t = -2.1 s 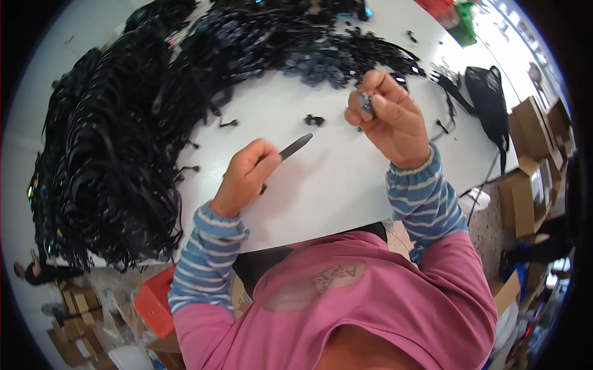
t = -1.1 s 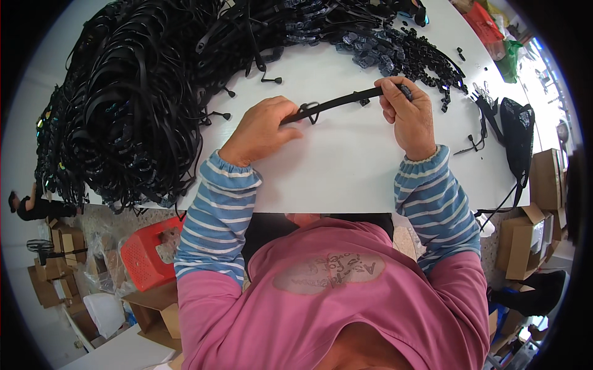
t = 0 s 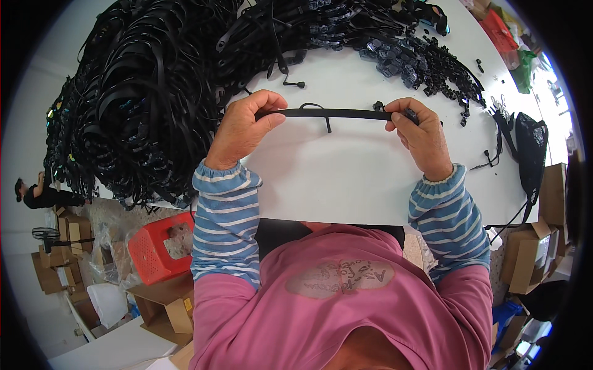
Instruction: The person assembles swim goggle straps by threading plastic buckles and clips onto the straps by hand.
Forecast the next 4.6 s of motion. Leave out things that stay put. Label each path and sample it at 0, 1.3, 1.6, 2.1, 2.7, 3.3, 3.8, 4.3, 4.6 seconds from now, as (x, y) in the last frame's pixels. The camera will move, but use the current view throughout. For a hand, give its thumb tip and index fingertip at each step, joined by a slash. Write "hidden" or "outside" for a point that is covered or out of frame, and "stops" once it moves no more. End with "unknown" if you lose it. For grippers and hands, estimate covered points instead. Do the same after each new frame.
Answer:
black goggle strap with earplug: (322, 113) (334, 124) (462, 139) (475, 143) (465, 151) stops
black goggle strap with earplug: (498, 139) (498, 139) (503, 164) (559, 245) (421, 155) (344, 134) (313, 141) (343, 166) (292, 147)
translucent gray plastic buckle: (410, 116) (480, 181) (486, 176) (495, 166) (510, 150) hidden hidden hidden hidden
left hand: (282, 119)/(283, 109) (337, 110)/(338, 87) (522, 152)/(521, 122) (500, 135)/(503, 125) (430, 174)/(431, 177) (326, 141)/(329, 119) (373, 154)/(378, 128) (349, 179)/(346, 151) (345, 168)/(348, 159)
right hand: (395, 117)/(386, 113) (479, 182)/(480, 168) (493, 187)/(493, 179) unknown

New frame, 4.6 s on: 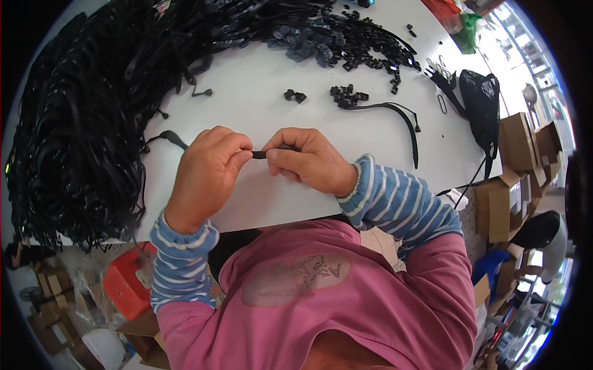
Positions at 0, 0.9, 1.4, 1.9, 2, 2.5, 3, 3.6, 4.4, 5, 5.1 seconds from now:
black goggle strap with earplug: (195, 152) (206, 171) (192, 166) (198, 160) (199, 159) (202, 156) (210, 156) (211, 150) (231, 160) (249, 168) (245, 168)
translucent gray plastic buckle: hidden (285, 154) (269, 149) (277, 152) (273, 157) (275, 153) (271, 160) (263, 163) (268, 172) stops
left hand: (247, 160)/(248, 149) (258, 168)/(261, 165) (241, 162)/(251, 158) (241, 168)/(250, 158) (241, 167)/(249, 159) (245, 159)/(253, 151) (252, 161)/(260, 155) (253, 157)/(260, 154) (273, 177)/(257, 172) (257, 194)/(252, 198) (252, 193)/(247, 197)
right hand: (271, 156)/(265, 158) (289, 162)/(278, 144) (277, 145)/(260, 142) (285, 144)/(270, 142) (282, 148)/(268, 149) (285, 143)/(278, 133) (279, 148)/(273, 141) (272, 154)/(269, 146) (276, 172)/(282, 164) (276, 165)/(280, 162) (275, 164)/(278, 161)

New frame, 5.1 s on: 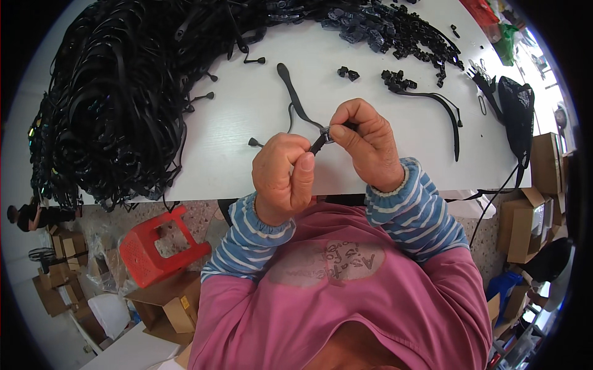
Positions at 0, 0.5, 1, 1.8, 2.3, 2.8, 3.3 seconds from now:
black goggle strap with earplug: (311, 122) (298, 113) (294, 104) (251, 106) (293, 107) (292, 108) (297, 104)
translucent gray plastic buckle: (327, 135) (324, 124) (320, 121) (258, 138) (290, 150) stops
left hand: (310, 153)/(304, 157) (290, 128)/(302, 137) (310, 128)/(314, 126) (240, 131)/(242, 122) (294, 131)/(293, 125) (292, 136)/(294, 132) (283, 129)/(295, 131)
right hand: (333, 131)/(337, 128) (332, 125)/(329, 116) (326, 133)/(328, 118) (373, 129)/(377, 117) (405, 77)/(404, 70) (418, 80)/(420, 73) (451, 82)/(451, 76)

